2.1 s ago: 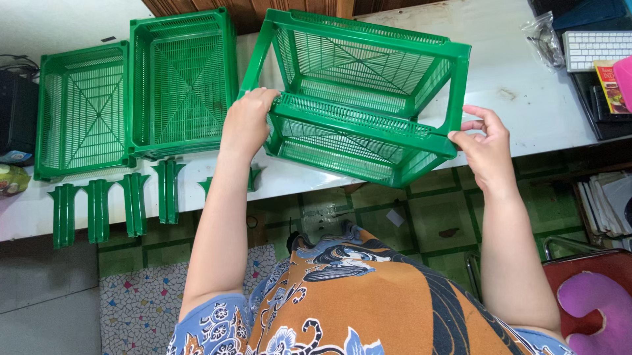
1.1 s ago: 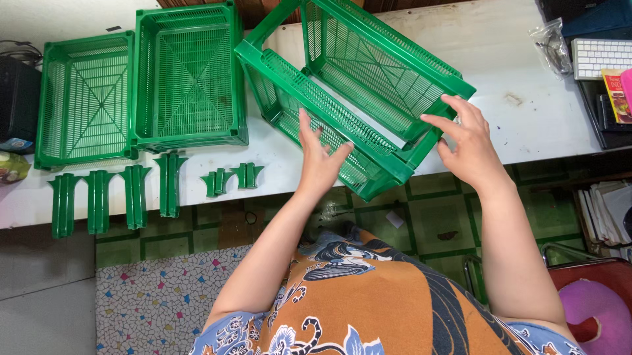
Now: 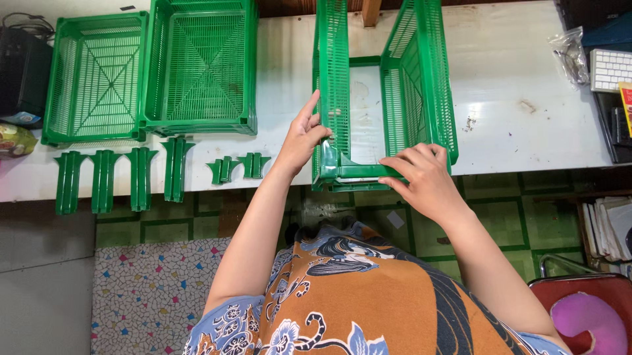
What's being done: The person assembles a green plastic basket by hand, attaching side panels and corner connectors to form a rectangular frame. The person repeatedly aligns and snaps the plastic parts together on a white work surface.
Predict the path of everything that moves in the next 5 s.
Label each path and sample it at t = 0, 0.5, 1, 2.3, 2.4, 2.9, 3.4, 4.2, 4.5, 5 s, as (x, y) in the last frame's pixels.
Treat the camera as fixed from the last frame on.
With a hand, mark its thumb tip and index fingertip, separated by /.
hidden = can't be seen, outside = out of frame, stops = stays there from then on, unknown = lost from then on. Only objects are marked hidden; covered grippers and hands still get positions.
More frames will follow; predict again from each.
left hand: (327, 131)/(318, 90) (335, 142)/(327, 108) (328, 143)/(327, 109) (329, 139)/(328, 116) (330, 139)/(328, 116) (326, 132)/(323, 114) (301, 155)/(303, 153) (309, 174)/(324, 184) (310, 174)/(325, 185) (311, 174)/(327, 178)
right hand: (382, 182)/(383, 163) (344, 183)/(357, 165) (339, 184)/(360, 171) (333, 186)/(351, 177) (333, 185)/(352, 176) (332, 185)/(353, 174) (331, 181)/(348, 157) (312, 167)/(332, 121) (319, 167)/(342, 124) (333, 165)/(350, 124)

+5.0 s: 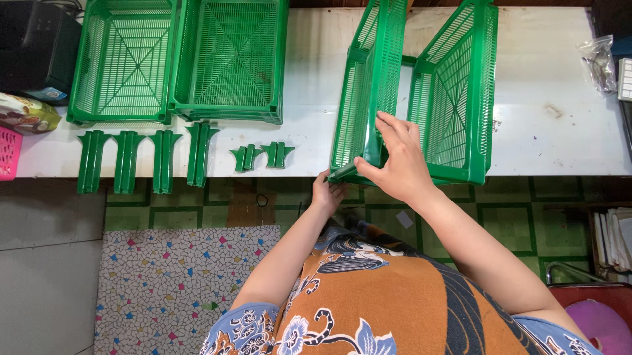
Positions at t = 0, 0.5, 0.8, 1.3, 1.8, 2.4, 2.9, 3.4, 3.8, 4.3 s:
two-tier green plastic basket rack: (415, 91) (398, 89) (381, 83) (392, 80) (406, 81) (407, 83) (408, 82) (411, 84) (398, 87) (384, 81)
left hand: (326, 170)/(341, 175) (313, 166)/(320, 167) (302, 159)/(308, 159) (335, 162)/(318, 137) (339, 169)/(331, 146) (344, 172)/(332, 147) (341, 167)/(335, 150) (345, 159)/(344, 139) (364, 150)/(371, 121) (387, 150)/(396, 127)
right hand: (358, 162)/(378, 122) (387, 157)/(398, 114) (422, 147)/(426, 102) (472, 150)/(467, 108) (483, 152)/(482, 122) (371, 154)/(373, 121) (346, 164)/(349, 135) (367, 134)/(381, 114) (435, 111)/(434, 97) (463, 141)/(453, 122)

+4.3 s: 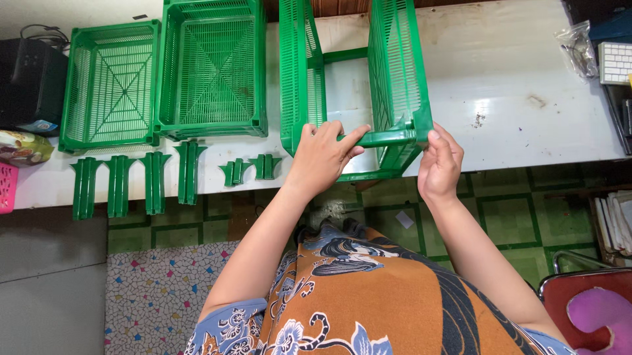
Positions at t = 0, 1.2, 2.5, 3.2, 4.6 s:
two-tier green plastic basket rack: (353, 84) (354, 87) (354, 83) (354, 80) (368, 87)
left hand: (362, 149)/(367, 126) (393, 162)/(370, 148) (397, 167)/(374, 154) (406, 141)/(376, 122) (305, 90)/(307, 62)
right hand: (435, 134)/(425, 117) (435, 100)/(401, 111) (415, 104)/(401, 106) (424, 84)/(408, 88) (416, 95)/(417, 94)

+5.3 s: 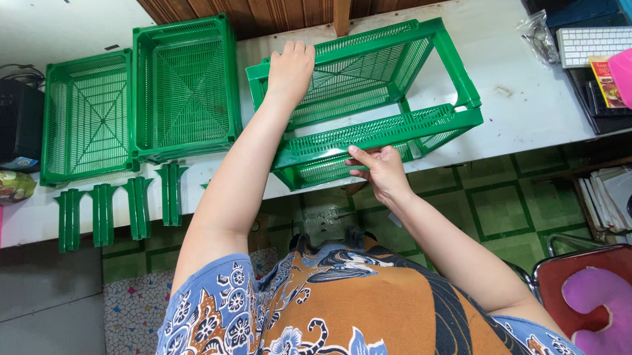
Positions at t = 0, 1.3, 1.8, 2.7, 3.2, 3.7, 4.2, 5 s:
two-tier green plastic basket rack: (357, 104) (365, 98) (352, 96) (340, 104) (348, 100) (349, 103) (356, 105) (358, 103)
left hand: (301, 67)/(304, 56) (350, 166)/(348, 148) (324, 145)/(326, 128) (288, 97)/(294, 71) (302, 91)/(313, 68) (318, 132)/(314, 105) (325, 157)/(317, 122) (329, 149)/(325, 139)
right hand: (351, 148)/(352, 149) (465, 66)/(461, 59) (457, 85)/(462, 66) (380, 179)/(388, 154) (346, 187)/(360, 171) (331, 193)/(340, 170) (332, 194)/(349, 177) (331, 199)/(354, 186)

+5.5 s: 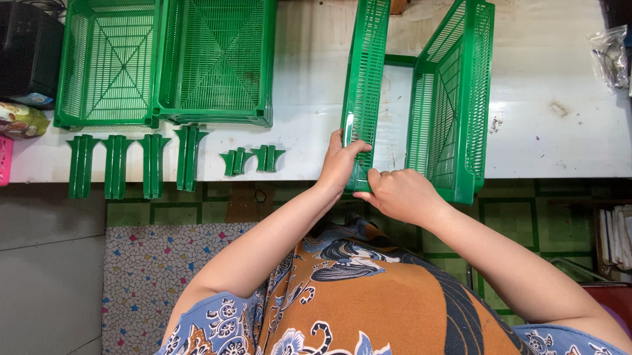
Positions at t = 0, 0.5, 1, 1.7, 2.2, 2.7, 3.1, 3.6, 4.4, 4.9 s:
two-tier green plastic basket rack: (417, 99) (416, 99) (414, 101) (412, 98) (414, 99) (413, 97) (385, 96) (359, 79) (364, 77) (368, 79)
left hand: (365, 145)/(353, 130) (361, 141)/(352, 127) (312, 153)/(316, 151) (332, 174)/(337, 183) (333, 173)/(339, 180) (332, 168)/(336, 167) (309, 156)/(309, 146) (294, 131)/(288, 119) (305, 129)/(297, 113) (270, 138)/(264, 123)
right hand: (358, 197)/(384, 186) (356, 196)/(384, 183) (354, 182)/(381, 142) (343, 180)/(363, 140) (364, 176)/(386, 136) (380, 175)/(403, 132) (403, 166)/(418, 120) (439, 150)/(437, 110) (439, 148)/(436, 119) (396, 152)/(407, 117)

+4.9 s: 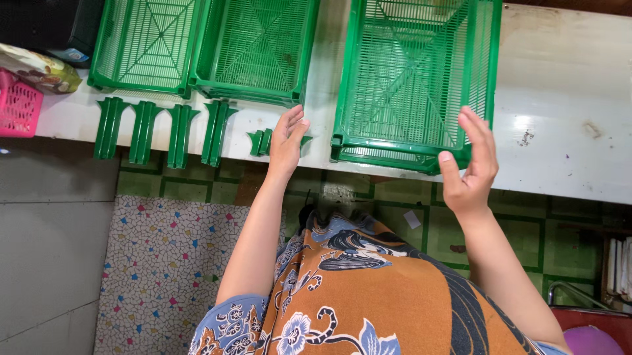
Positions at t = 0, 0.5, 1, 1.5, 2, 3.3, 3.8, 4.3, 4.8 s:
long green plastic corner post: (219, 134) (219, 134) (219, 134) (238, 129) (240, 114) (538, 119) (483, 118) (401, 119) (443, 118)
left hand: (305, 122)/(300, 107) (267, 141)/(252, 127) (261, 146)/(254, 130) (259, 148)/(260, 129) (268, 144)/(258, 118) (431, 153)/(431, 118) (401, 142)/(395, 122) (369, 128)/(358, 109) (390, 125)/(378, 105)
right hand: (444, 152)/(462, 118) (346, 172)/(342, 145) (332, 173)/(326, 153) (339, 173)/(332, 157) (343, 173)/(335, 154) (437, 125)/(436, 105) (430, 114)/(424, 87) (385, 108)/(381, 79) (404, 108)/(403, 82)

